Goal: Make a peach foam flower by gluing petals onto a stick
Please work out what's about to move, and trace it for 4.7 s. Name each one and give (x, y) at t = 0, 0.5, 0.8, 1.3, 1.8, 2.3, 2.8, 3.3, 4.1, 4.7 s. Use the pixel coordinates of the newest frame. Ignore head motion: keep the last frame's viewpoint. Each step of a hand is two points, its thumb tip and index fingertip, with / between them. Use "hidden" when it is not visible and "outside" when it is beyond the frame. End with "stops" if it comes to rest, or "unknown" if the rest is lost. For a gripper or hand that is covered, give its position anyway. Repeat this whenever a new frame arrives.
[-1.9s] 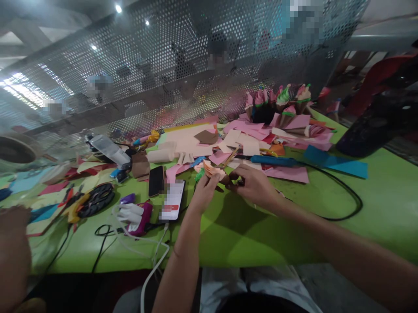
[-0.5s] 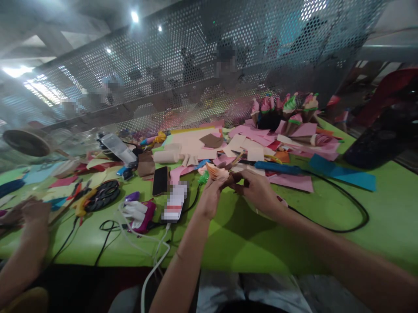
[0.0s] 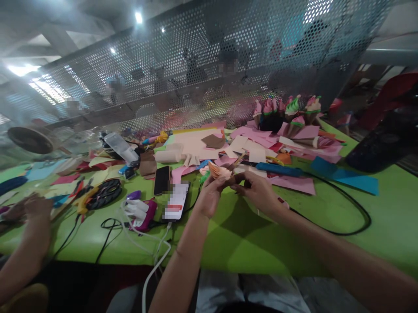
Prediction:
peach foam flower: (219, 174) (219, 174) (219, 174) (225, 174) (235, 176) (236, 175) (236, 173) (238, 169) (236, 173) (233, 173)
left hand: (226, 179)/(227, 170) (227, 181)/(233, 171) (231, 180)/(240, 174) (230, 181)/(229, 176) (235, 185)/(230, 174) (238, 184)/(233, 173) (236, 187)/(230, 169) (233, 181)/(234, 167) (237, 184)/(230, 172) (232, 182)/(229, 174)
right hand: (231, 185)/(232, 183) (231, 186)/(230, 184) (231, 185)/(229, 183) (238, 181)/(236, 182) (237, 181)/(237, 185) (237, 180)/(238, 184) (239, 178)/(241, 182) (241, 175)/(244, 181) (237, 179)/(239, 183) (240, 181)/(232, 182)

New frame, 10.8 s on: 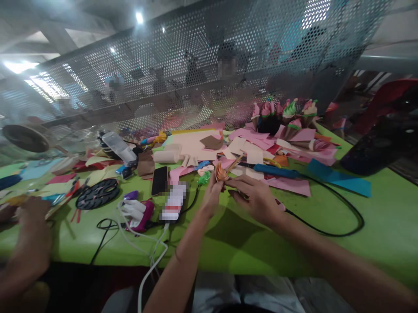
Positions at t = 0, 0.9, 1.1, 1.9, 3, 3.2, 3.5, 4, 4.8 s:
left hand: (223, 180)/(223, 169) (225, 181)/(228, 176) (225, 180)/(228, 177) (227, 182)/(232, 177) (219, 180)/(227, 175) stops
right hand: (234, 190)/(222, 186) (235, 184)/(228, 183) (236, 182)/(229, 182) (236, 183)/(229, 183) (237, 182)/(229, 180) (241, 181)/(237, 178) (240, 183)/(246, 183) (236, 189)/(232, 190) (238, 183)/(232, 182)

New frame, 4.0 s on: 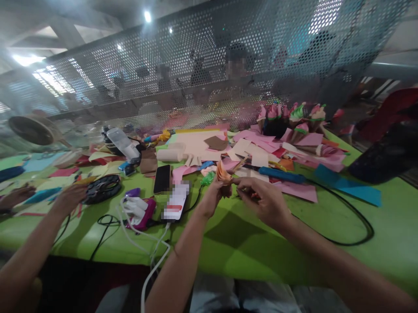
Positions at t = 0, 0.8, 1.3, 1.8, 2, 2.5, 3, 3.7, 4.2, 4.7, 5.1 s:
peach foam flower: (223, 176) (223, 175) (224, 176) (224, 176) (224, 175) (224, 176) (224, 175) (224, 176) (206, 171) (210, 172) (212, 172)
long wooden stick: (240, 164) (240, 164) (240, 164) (240, 164) (240, 164) (240, 164) (240, 164) (240, 164) (240, 164) (230, 170) (257, 179)
small metal blade: (238, 184) (241, 182) (239, 184) (238, 184) (240, 184) (240, 184) (238, 182) (240, 183) (253, 167) (245, 164) (237, 160)
left hand: (227, 183)/(231, 177) (231, 182)/(232, 176) (230, 183)/(232, 175) (228, 183)/(232, 176) (230, 183)/(233, 175) (230, 183)/(233, 175) (230, 183)/(234, 176) (232, 182)/(233, 174) (208, 176)/(217, 167) (213, 178)/(224, 169) (214, 179)/(222, 173)
right hand: (241, 191)/(237, 192) (244, 185)/(238, 183) (242, 187)/(230, 184) (242, 188)/(230, 186) (243, 186)/(231, 184) (243, 186)/(232, 184) (242, 187)/(232, 183) (245, 184)/(235, 183) (260, 166)/(259, 161) (238, 166)/(235, 169) (253, 162)/(245, 156)

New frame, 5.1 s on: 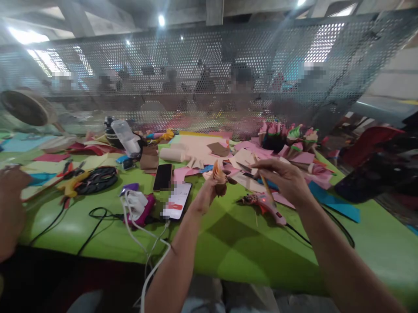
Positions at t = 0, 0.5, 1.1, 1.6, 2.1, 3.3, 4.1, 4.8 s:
peach foam flower: (219, 175) (224, 177) (229, 180) (230, 182) (229, 182) (229, 181) (225, 178) (226, 178)
long wooden stick: (265, 184) (279, 175) (271, 178) (269, 178) (272, 176) (269, 179) (269, 176) (258, 175)
left hand: (221, 180)/(228, 176) (226, 183)/(231, 179) (231, 188)/(239, 182) (235, 191)/(243, 184) (231, 188)/(241, 182) (233, 189)/(241, 182) (232, 184)/(238, 178) (230, 185)/(237, 179)
right hand: (259, 169)/(252, 164) (262, 177)/(254, 182) (253, 181)/(253, 185) (251, 182)/(251, 186) (254, 178)/(254, 183) (250, 182)/(250, 186) (253, 178)/(247, 181) (253, 175)/(248, 176)

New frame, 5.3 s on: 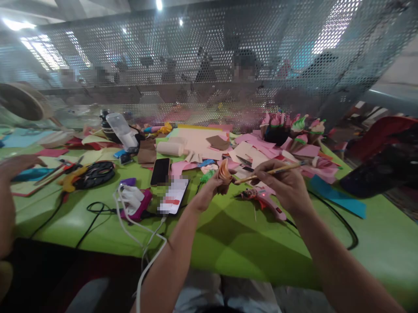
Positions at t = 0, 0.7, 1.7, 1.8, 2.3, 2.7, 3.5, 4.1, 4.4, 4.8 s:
pink hot glue gun: (263, 198) (263, 198) (263, 198) (263, 198) (263, 198) (270, 202) (279, 195) (265, 197) stops
long wooden stick: (268, 172) (265, 174) (267, 167) (257, 172) (249, 174) stops
right hand: (255, 173)/(257, 175) (250, 176)/(251, 179) (253, 169)/(252, 171) (249, 172)/(246, 172) (269, 197)/(269, 193) (275, 210)/(273, 206) (280, 199)/(271, 205) (269, 201)/(265, 208) (268, 201)/(271, 211) (266, 200)/(275, 211)

